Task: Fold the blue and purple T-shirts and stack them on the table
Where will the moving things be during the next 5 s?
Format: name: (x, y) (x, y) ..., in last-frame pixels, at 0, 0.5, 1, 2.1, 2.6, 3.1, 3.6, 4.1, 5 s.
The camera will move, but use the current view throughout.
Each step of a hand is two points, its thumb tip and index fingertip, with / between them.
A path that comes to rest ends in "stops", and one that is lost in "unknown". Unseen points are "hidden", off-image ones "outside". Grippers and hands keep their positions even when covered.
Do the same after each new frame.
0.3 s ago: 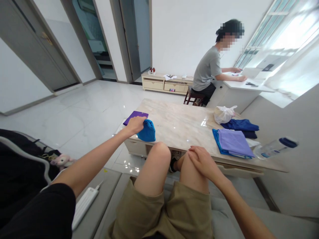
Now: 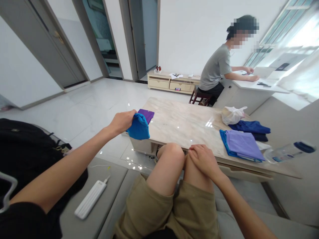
folded blue T-shirt: (139, 127) (137, 106) (145, 114) stops
left hand: (132, 117)/(135, 115) (133, 97)/(134, 97) (139, 123)/(140, 125) (170, 144)/(174, 141) (163, 144)/(169, 143) unknown
right hand: (190, 150)/(189, 151) (195, 150)/(194, 150) (194, 149)/(192, 148) (200, 150)/(195, 146) (201, 153)/(195, 150) (198, 149)/(193, 145) (199, 150)/(194, 148) (197, 151)/(192, 148) (193, 151)/(187, 149)

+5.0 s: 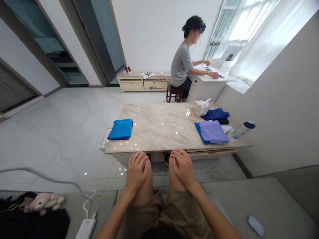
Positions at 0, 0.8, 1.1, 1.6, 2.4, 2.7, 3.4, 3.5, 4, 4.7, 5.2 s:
light purple printed T-shirt: (213, 131) (213, 131) (213, 131) (213, 131) (213, 131) (211, 128) (197, 112) (173, 114) (144, 121) (167, 121) (153, 118)
right hand: (174, 159)/(169, 158) (171, 155)/(166, 154) (172, 155)/(167, 154) (174, 156)/(170, 156) (210, 141)/(210, 138) (205, 137)/(207, 136) (210, 100)/(209, 103) (181, 102)/(180, 107) (158, 109)/(157, 113) (174, 106)/(174, 112) (160, 98)/(161, 104)

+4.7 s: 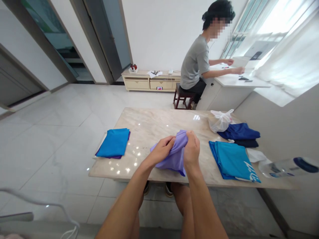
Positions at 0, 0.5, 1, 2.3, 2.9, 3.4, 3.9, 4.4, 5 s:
light purple printed T-shirt: (173, 154) (152, 147) (155, 146) (156, 140) (174, 154) (169, 146) (173, 148) (167, 144) (166, 143)
left hand: (178, 138)/(182, 141) (150, 128)/(149, 128) (149, 129)/(150, 129) (146, 124)/(147, 124) (173, 137)/(174, 141) (164, 133)/(166, 136) (172, 136)/(168, 137) (165, 132)/(166, 138) (149, 125)/(152, 128)
right hand: (188, 130)/(187, 139) (166, 116)/(166, 123) (160, 138)/(162, 142) (160, 144)/(164, 150) (185, 127)/(184, 138) (171, 135)/(175, 144) (180, 128)/(183, 139) (167, 135)/(169, 137) (184, 127)/(182, 132)

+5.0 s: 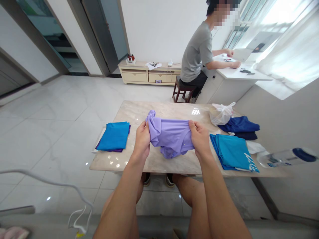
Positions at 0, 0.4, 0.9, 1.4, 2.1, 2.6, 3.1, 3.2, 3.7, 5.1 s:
light purple printed T-shirt: (170, 135) (173, 142) (171, 143) (171, 154) (165, 142) (157, 151) (163, 156) (160, 160) outside hidden
left hand: (153, 117)/(155, 121) (176, 128)/(171, 132) (175, 128)/(174, 132) (169, 146)/(165, 144) (147, 123)/(146, 121) (154, 128)/(153, 128) (155, 145)/(154, 146) (150, 146)/(148, 148) (130, 180)/(126, 166) (35, 208)/(66, 179)
right hand: (189, 119)/(185, 125) (176, 125)/(176, 126) (177, 131)/(177, 122) (188, 124)/(186, 122) (210, 123)/(211, 119) (158, 145)/(158, 133) (183, 127)/(178, 122) (185, 129)/(179, 125) (200, 177)/(200, 172) (289, 199)/(270, 180)

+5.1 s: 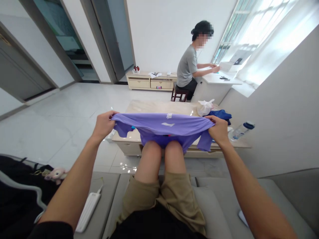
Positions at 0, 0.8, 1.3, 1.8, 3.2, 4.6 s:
light purple printed T-shirt: (164, 129) (164, 118) (164, 133) (164, 124) stops
left hand: (116, 118)/(121, 115) (133, 94)/(131, 94) (154, 127)/(152, 122) (154, 122)/(153, 119) (153, 154)/(156, 144) (180, 151)/(183, 143)
right hand: (207, 120)/(204, 117) (192, 96)/(192, 95) (172, 128)/(175, 123) (172, 122)/(174, 119) (176, 160)/(185, 151) (189, 167)/(197, 160)

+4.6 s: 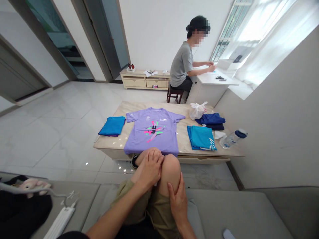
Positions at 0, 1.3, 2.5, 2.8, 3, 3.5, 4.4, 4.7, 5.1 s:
light purple printed T-shirt: (154, 130) (154, 130) (151, 136) (155, 132) (156, 130) (154, 137) stops
left hand: (160, 165)/(164, 156) (123, 156)/(126, 151) (140, 135)/(141, 129) (145, 124)/(145, 120) (146, 123)/(146, 118) (141, 138)/(141, 132) (138, 129)/(139, 124) (133, 137)/(134, 132) (133, 137)/(134, 132)
right hand: (169, 184)/(179, 174) (164, 168)/(166, 165) (163, 136)/(165, 130) (166, 126)/(168, 122) (166, 125)/(169, 120) (165, 140)/(168, 134) (171, 131)/(174, 126) (171, 139)/(173, 135) (185, 129)/(190, 130)

